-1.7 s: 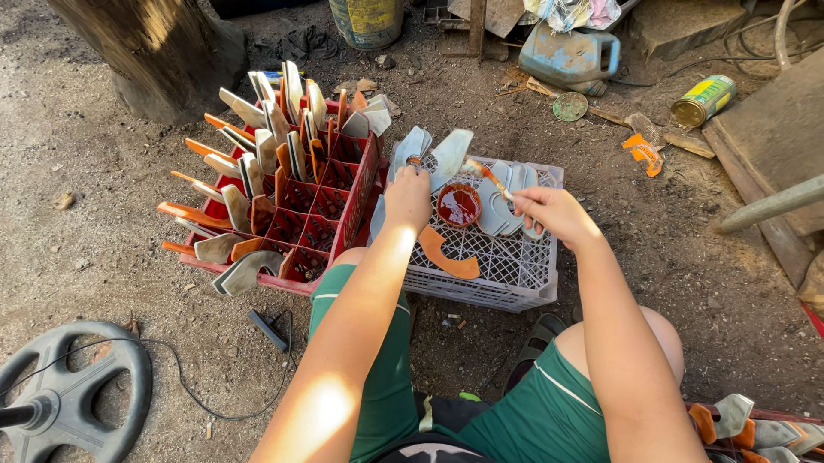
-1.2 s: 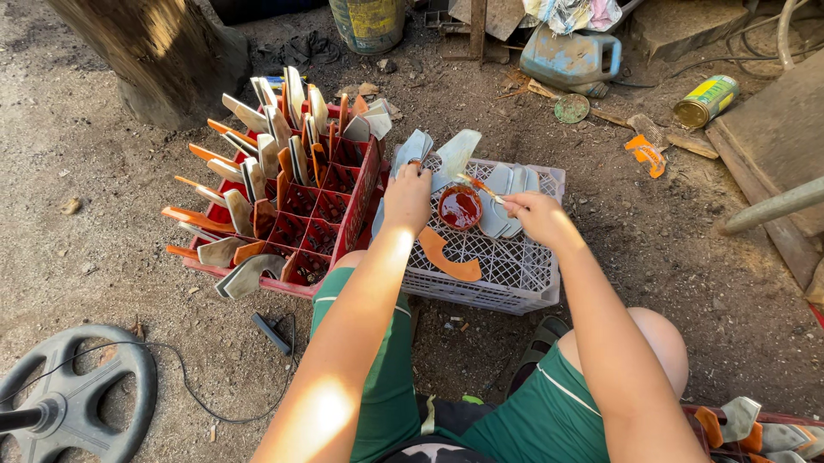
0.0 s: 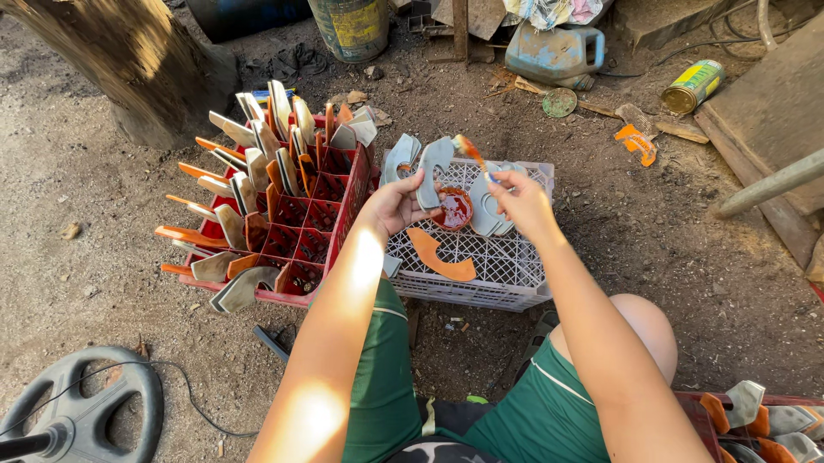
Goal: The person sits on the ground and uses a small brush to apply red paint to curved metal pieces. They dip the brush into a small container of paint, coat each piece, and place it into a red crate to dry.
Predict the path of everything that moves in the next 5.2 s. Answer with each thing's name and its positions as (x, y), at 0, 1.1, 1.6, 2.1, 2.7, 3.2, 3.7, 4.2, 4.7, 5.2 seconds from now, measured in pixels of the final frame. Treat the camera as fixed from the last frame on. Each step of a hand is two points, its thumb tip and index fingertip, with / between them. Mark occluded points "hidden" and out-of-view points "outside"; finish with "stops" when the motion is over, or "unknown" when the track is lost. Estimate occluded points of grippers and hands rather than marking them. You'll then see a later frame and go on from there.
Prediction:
orange-stained toothbrush with blue and white handle: (487, 172) (480, 173) (500, 167) (483, 171) (466, 180) (483, 173) (477, 177) (486, 172) (493, 164) (512, 158)
grey curved metal piece: (429, 171) (428, 159) (435, 156) (420, 154) (436, 167) (439, 170) (432, 161) (433, 164) (427, 136) (447, 158)
left hand: (419, 171)/(434, 177) (408, 165)/(435, 167) (411, 168)/(437, 170) (404, 160)/(426, 163) (420, 170)/(440, 174) (423, 173)/(444, 176) (415, 169)/(438, 171) (416, 168)/(439, 172) (428, 168)/(440, 153) (455, 179)/(455, 161)
right hand: (490, 188)/(489, 181) (483, 189)/(487, 179) (505, 184)/(508, 177) (495, 181)/(483, 184) (473, 197)/(472, 181) (485, 190)/(489, 180) (483, 191)/(489, 179) (489, 187)/(496, 177) (497, 179)/(471, 194) (480, 173)/(479, 182)

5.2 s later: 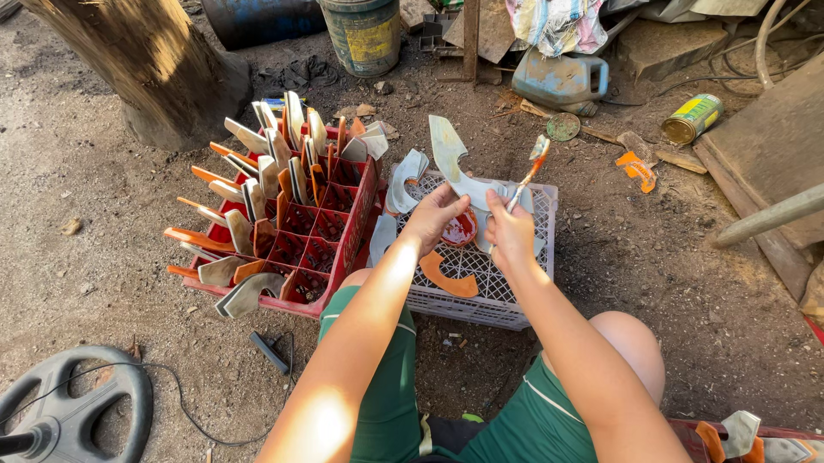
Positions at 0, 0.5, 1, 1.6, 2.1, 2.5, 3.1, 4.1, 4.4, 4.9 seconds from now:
orange-stained toothbrush with blue and white handle: (525, 180) (547, 168) (514, 187) (476, 224) (488, 214) (508, 202) (483, 219) (481, 227) (514, 194) (477, 228)
grey curved metal piece: (461, 177) (484, 191) (486, 226) (453, 199) (458, 201) (459, 205) (458, 214) (460, 195) (462, 198) (446, 195)
left hand: (469, 198)/(468, 180) (453, 226)/(475, 185) (445, 242)/(458, 223) (425, 225)/(429, 220) (423, 222)/(431, 213) (424, 224)/(435, 214) (429, 227)/(428, 221) (429, 228)/(437, 215) (437, 233)/(444, 209) (456, 231)/(439, 210)
right hand: (493, 194)/(492, 202) (525, 186)/(523, 192) (505, 203)/(506, 216) (479, 232)/(488, 236) (494, 226)/(500, 234) (512, 215)/(521, 228) (493, 228)/(493, 220) (491, 233)/(489, 224) (518, 205)/(517, 195) (484, 233)/(486, 230)

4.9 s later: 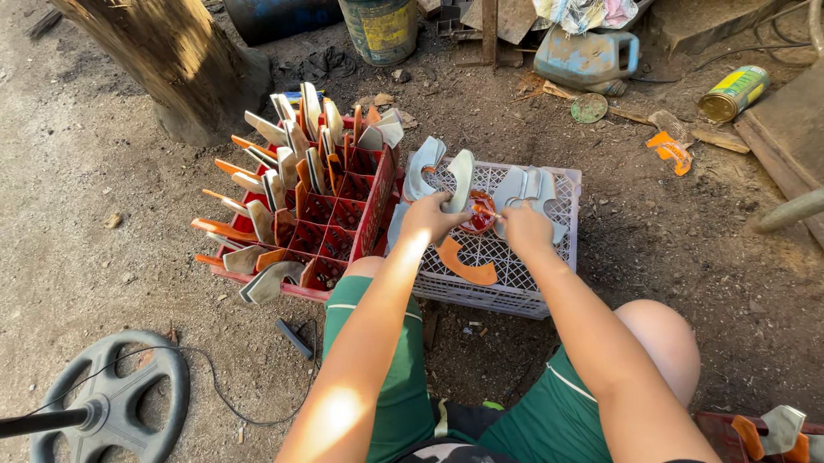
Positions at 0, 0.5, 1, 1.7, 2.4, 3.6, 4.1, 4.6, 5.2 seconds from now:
orange-stained toothbrush with blue and white handle: (493, 215) (511, 185) (505, 185) (488, 196) (490, 204) (501, 205) (502, 206) (526, 198) (511, 184)
grey curved metal piece: (460, 181) (440, 181) (457, 188) (461, 192) (460, 193) (461, 187) (467, 190) stops
left hand: (470, 218)/(453, 197) (428, 178)/(451, 179) (444, 185)/(468, 187) (448, 188)/(474, 192) (443, 187)/(475, 197) (448, 188)/(471, 190) (460, 195)/(475, 201) (472, 207)/(479, 209) (459, 193)/(481, 200)
right hand: (500, 220)/(502, 217) (521, 193)/(512, 193) (513, 199)/(511, 190) (502, 203)/(499, 194) (500, 215)/(496, 202) (510, 216)/(505, 218) (513, 207)/(506, 216) (532, 193)/(524, 199) (513, 194)/(516, 188)

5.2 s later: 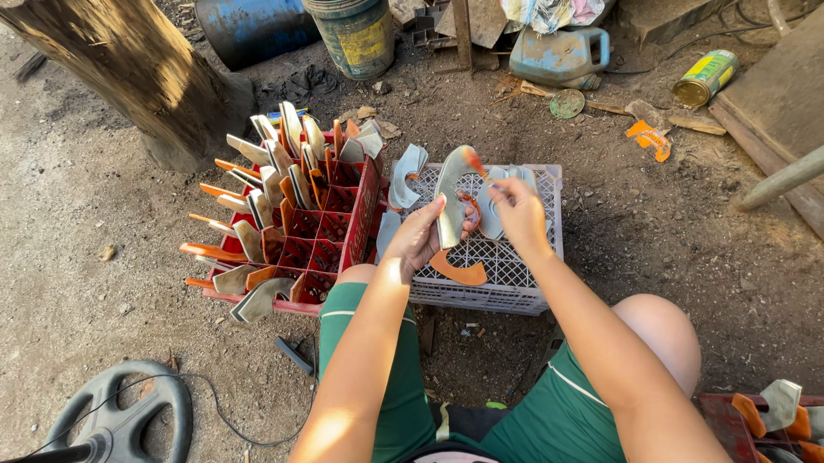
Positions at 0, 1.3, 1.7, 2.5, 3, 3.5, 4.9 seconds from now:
orange-stained toothbrush with blue and white handle: (489, 181) (505, 165) (491, 186) (498, 180) (522, 167) (506, 171) (529, 158)
right hand: (492, 190)/(495, 184) (504, 180)/(506, 168) (505, 192)/(496, 182) (504, 192)/(503, 185) (525, 175)/(522, 168) (514, 181)/(516, 167) (536, 164)/(539, 158)

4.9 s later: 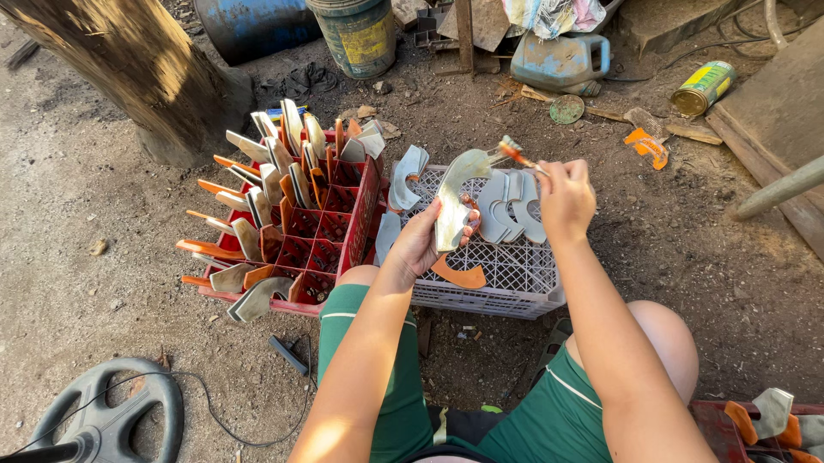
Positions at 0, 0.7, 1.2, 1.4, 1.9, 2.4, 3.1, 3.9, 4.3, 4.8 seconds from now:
orange-stained toothbrush with blue and white handle: (532, 165) (513, 169) (506, 162) (536, 161) (519, 174) (517, 180) (529, 163) (500, 183) (496, 195) (490, 219)
grey curved metal piece: (452, 195) (449, 191) (450, 194) (446, 191) (449, 190) (444, 191) (442, 186) (437, 189) (431, 181) (433, 182)
left hand: (436, 197)/(462, 201) (438, 196)/(462, 197) (435, 196)/(465, 198) (431, 196)/(458, 196) (434, 197)/(459, 198) (430, 196)/(455, 193) (429, 197)/(455, 193) (421, 197)/(452, 194) (418, 195)/(444, 187) (417, 195)/(445, 188)
right hand: (538, 171)/(541, 165) (518, 180)/(525, 168) (522, 181)/(512, 170) (541, 174)/(545, 160) (518, 186)/(519, 176) (526, 192)/(519, 183) (540, 177)/(531, 172) (503, 195)/(508, 184) (500, 205)/(506, 198) (502, 229)/(500, 213)

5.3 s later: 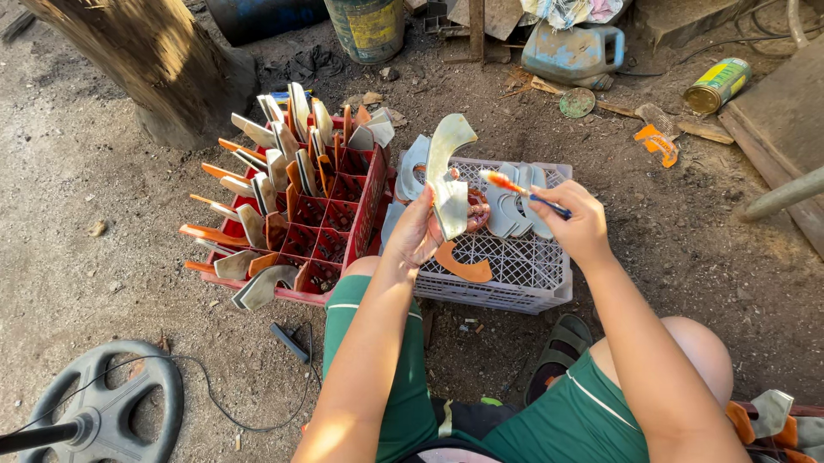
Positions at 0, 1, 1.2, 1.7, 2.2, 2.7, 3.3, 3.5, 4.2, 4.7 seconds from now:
orange-stained toothbrush with blue and white handle: (527, 194) (487, 210) (479, 209) (482, 218) (482, 217) (470, 217) (499, 223) stops
grey curved metal piece: (440, 172) (416, 171) (414, 173) (417, 176) (419, 176) (382, 181) (285, 190) (276, 199) (263, 197) (252, 199)
left hand: (424, 185)/(454, 174) (406, 179)/(424, 172) (405, 180)/(423, 174) (409, 179)/(428, 174) (411, 179)/(427, 177) (380, 183)/(387, 176) (276, 191)/(308, 176) (266, 197)/(296, 185) (262, 212)/(295, 193) (280, 232)/(285, 226)
right hand: (527, 207)/(530, 192) (487, 216)/(502, 214) (480, 213)/(504, 217) (476, 222)/(505, 218) (476, 251)/(490, 197) (449, 186)/(457, 181) (306, 172)/(312, 166) (280, 173)/(289, 170) (262, 174)/(270, 171) (243, 187)/(259, 174)

